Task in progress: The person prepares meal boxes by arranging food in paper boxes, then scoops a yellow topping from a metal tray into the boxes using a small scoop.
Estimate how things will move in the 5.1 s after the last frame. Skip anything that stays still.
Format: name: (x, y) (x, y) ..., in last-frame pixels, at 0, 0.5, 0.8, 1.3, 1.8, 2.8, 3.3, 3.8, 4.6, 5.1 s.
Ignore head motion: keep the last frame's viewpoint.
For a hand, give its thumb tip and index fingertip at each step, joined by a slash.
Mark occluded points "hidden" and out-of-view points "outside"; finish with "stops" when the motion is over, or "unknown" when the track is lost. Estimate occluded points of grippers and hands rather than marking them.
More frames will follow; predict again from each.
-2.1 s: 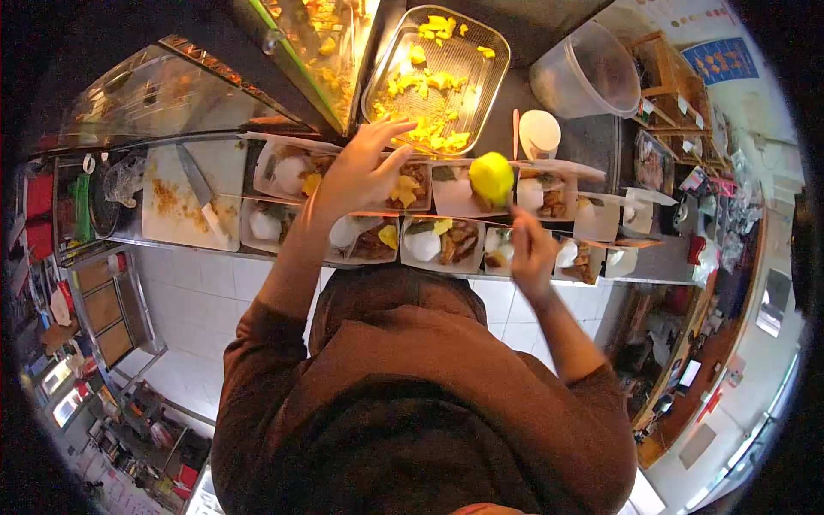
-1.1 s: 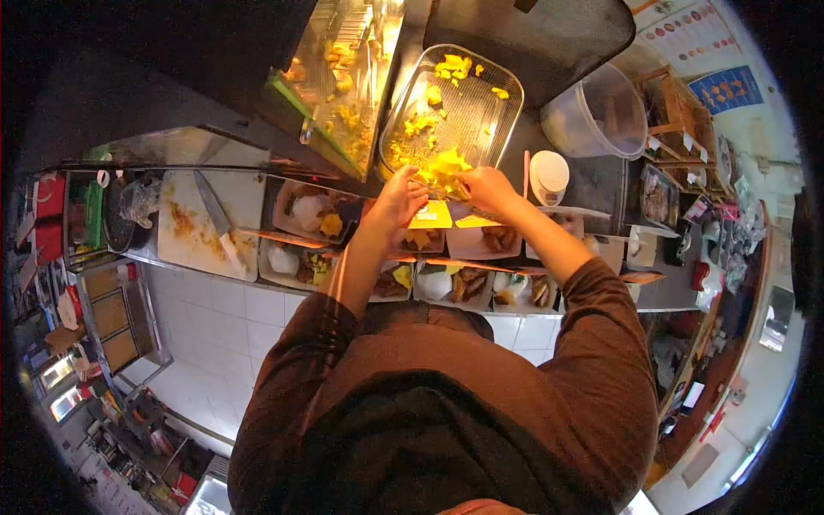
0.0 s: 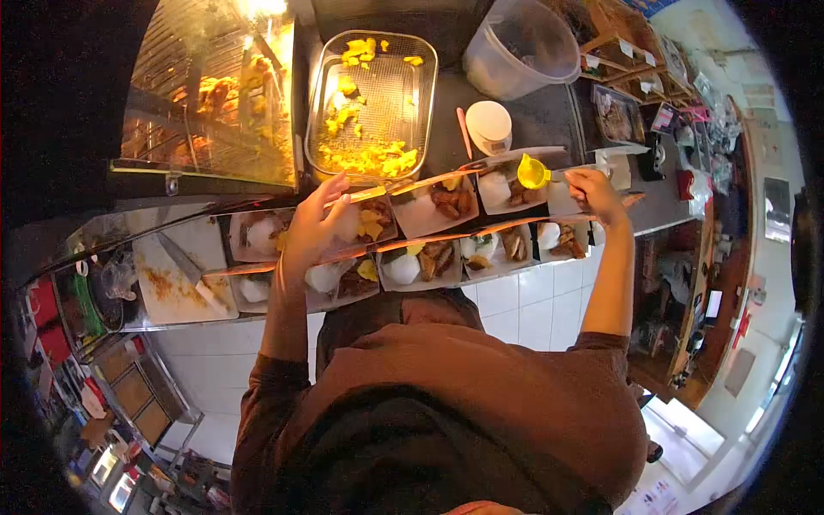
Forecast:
small yellow-green scoop with metal handle: (536, 173) (536, 172) (429, 59) (353, 60) (348, 91) (334, 151) (363, 124) (537, 242) (377, 86) (341, 146)
left hand: (346, 196)/(343, 173) (346, 202)/(343, 182) (317, 169)/(322, 172) (322, 149)/(333, 166) (322, 153)/(330, 172) (313, 163)/(334, 169) (302, 161)/(326, 162) (303, 172)/(323, 162) (308, 152)/(328, 154) (317, 159)/(336, 161)
right hand: (567, 171)/(568, 186) (543, 172)/(546, 179) (456, 74)/(453, 73) (368, 79)/(362, 67) (364, 96)/(365, 95) (353, 142)/(352, 148) (408, 113)/(411, 123) (558, 252)/(552, 255) (396, 93)/(391, 88) (374, 138)/(371, 138)

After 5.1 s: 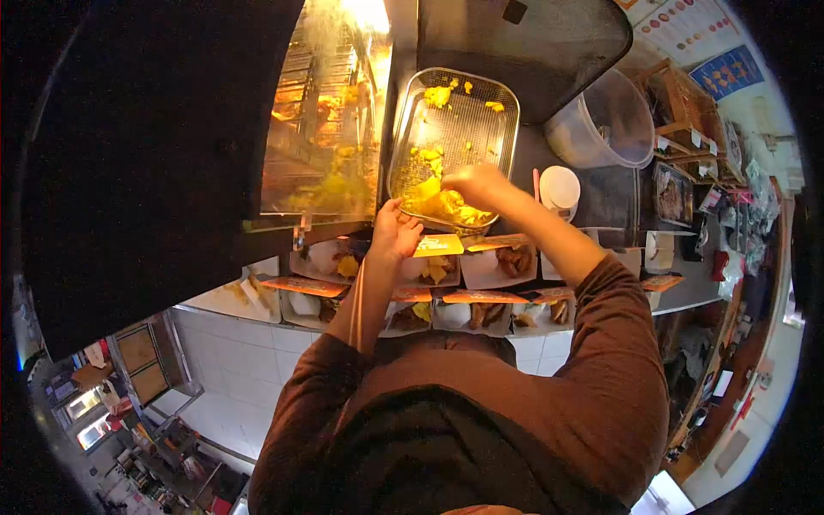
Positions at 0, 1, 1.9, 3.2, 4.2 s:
small yellow-green scoop with metal handle: (426, 191) (440, 184) (411, 185) stops
right hand: (459, 191)/(455, 190) (450, 209)/(453, 209) (427, 186)/(425, 191) (448, 184)/(447, 191) (431, 183)/(431, 187)

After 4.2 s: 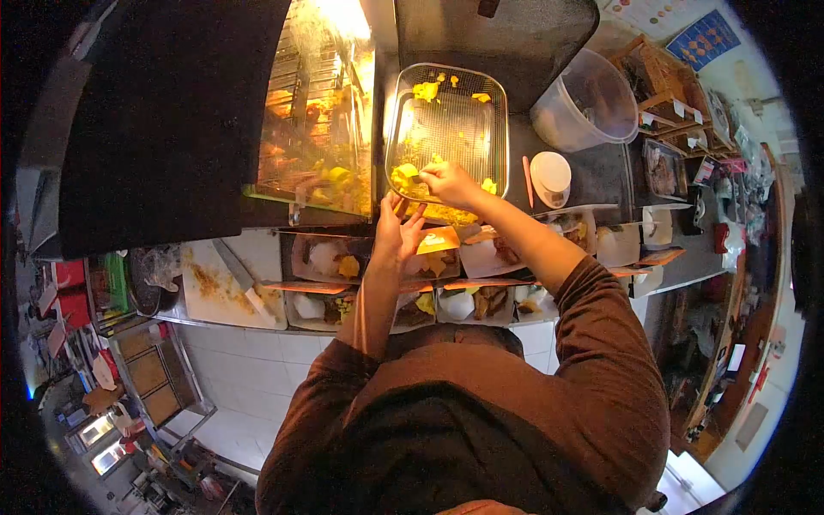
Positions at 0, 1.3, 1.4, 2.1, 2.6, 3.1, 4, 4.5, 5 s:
small yellow-green scoop with metal handle: (407, 175) (629, 249) (637, 241) (506, 141) (416, 112) (458, 183) (410, 184) (636, 243) (658, 281)
left hand: (390, 192)/(403, 193) (425, 222)/(420, 219) (426, 221)/(420, 217) (420, 222)/(409, 222) (419, 220)/(402, 235) (413, 218)/(390, 214) (407, 231)/(404, 225) (398, 266)/(404, 259) (439, 300)/(443, 292)
right hand: (422, 175)/(422, 179) (641, 255)/(642, 254) (645, 254)/(646, 253) (527, 148)/(523, 147) (432, 132)/(426, 125) (469, 197)/(473, 198) (436, 177)/(435, 186) (659, 271)/(652, 273) (662, 289)/(658, 292)

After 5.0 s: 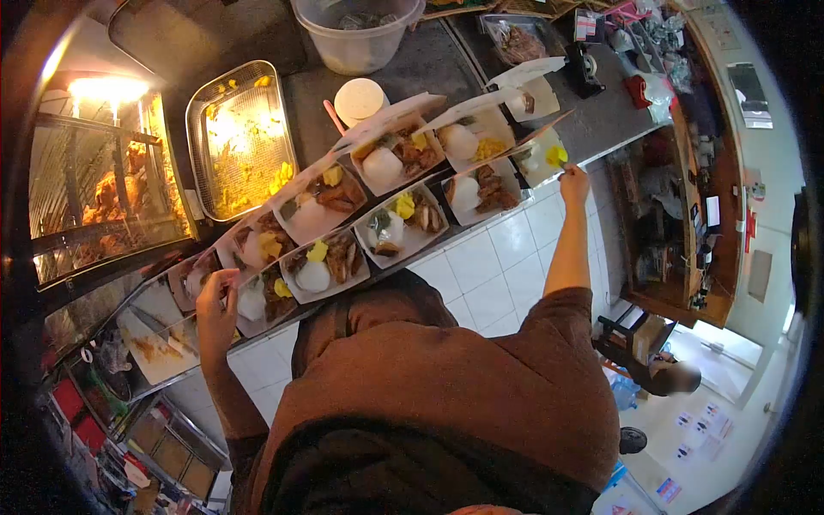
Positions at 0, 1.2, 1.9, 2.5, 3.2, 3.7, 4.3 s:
small yellow-green scoop with metal handle: (558, 157) (507, 185) (217, 274) (236, 324) (270, 306) (275, 310) (238, 160)
left hand: (233, 284)/(234, 275) (241, 300)/(234, 286) (187, 353)/(173, 338) (226, 361)/(225, 354) (290, 310)/(301, 300) (263, 327)/(295, 309) (181, 270)/(180, 249)
right hand: (567, 164)/(564, 169) (521, 217)/(518, 204) (244, 271)/(243, 265) (241, 317)/(241, 312) (283, 296)/(278, 296) (274, 295)/(276, 292) (253, 143)/(258, 146)

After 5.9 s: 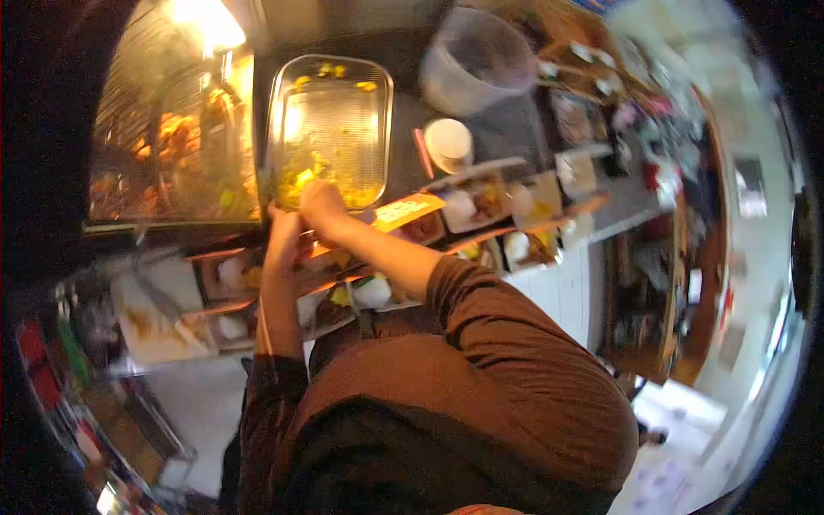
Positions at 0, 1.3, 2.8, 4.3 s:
small yellow-green scoop with metal handle: (306, 180) (622, 213) (337, 142) (620, 203)
left hand: (308, 207)/(280, 202) (335, 202)/(321, 190) (289, 194)/(294, 197) (283, 189)/(280, 188)
right hand: (301, 197)/(307, 207) (638, 227)/(631, 226) (347, 154)/(346, 152) (626, 217)/(624, 215)

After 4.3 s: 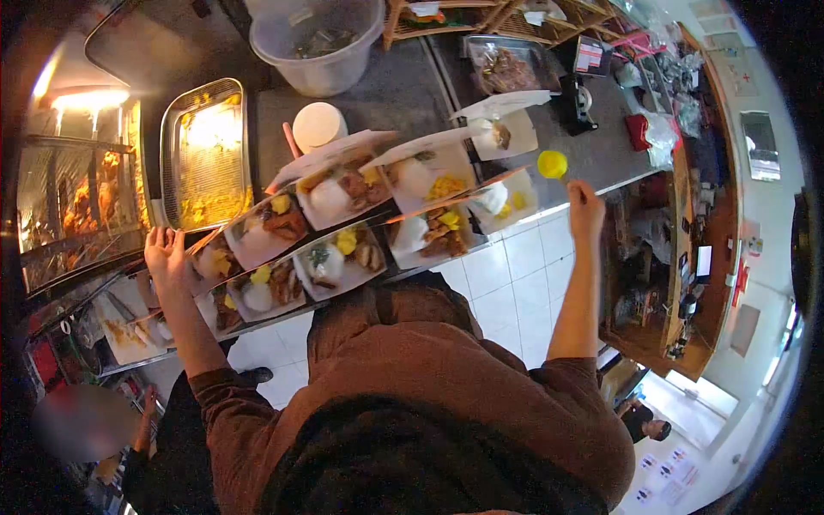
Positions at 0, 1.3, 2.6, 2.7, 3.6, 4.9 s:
small yellow-green scoop with metal handle: (554, 166) (487, 197) (454, 170) (455, 167) (525, 134) (403, 245)
left hand: (155, 227)/(162, 223) (391, 295)/(397, 292) (429, 263)/(434, 265) (429, 262)/(433, 265) (423, 264)/(426, 265) (354, 285)/(364, 287)
right hand: (565, 186)/(563, 183) (520, 192)/(516, 192) (475, 159)/(469, 160) (477, 159)/(472, 161) (543, 135)/(544, 134) (438, 229)/(434, 227)

